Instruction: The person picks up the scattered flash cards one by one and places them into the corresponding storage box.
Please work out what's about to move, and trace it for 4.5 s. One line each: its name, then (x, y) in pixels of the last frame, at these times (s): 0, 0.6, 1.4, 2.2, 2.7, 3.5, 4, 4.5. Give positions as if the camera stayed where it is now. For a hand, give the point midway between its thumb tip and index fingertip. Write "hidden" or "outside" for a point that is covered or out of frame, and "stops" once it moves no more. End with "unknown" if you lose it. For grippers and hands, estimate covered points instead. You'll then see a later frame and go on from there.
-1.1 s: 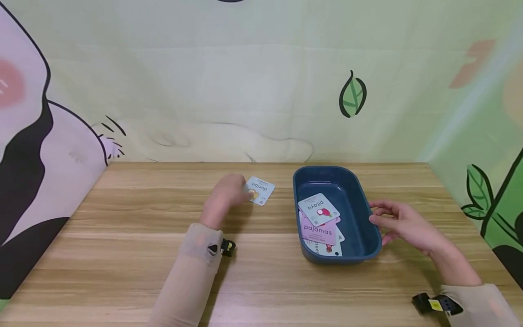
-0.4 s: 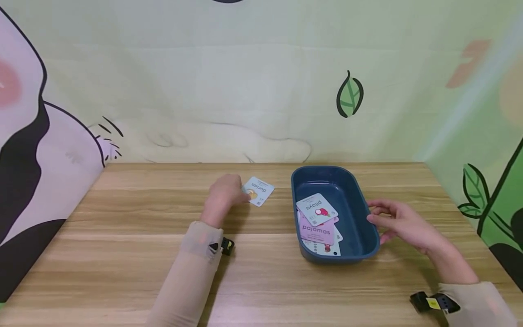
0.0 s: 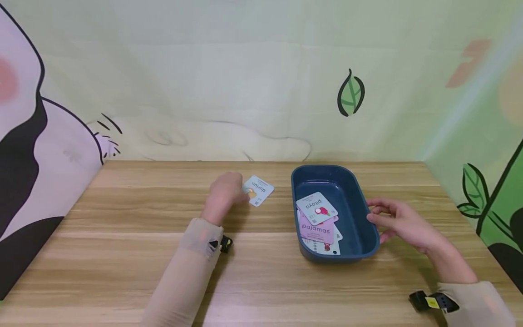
light blue durian flash card: (257, 191) (257, 190) (259, 187) (266, 172) (289, 173) (317, 191) (316, 197) (317, 206)
left hand: (241, 194) (241, 194) (241, 184) (249, 173) (268, 175) (295, 187) (298, 188) unknown

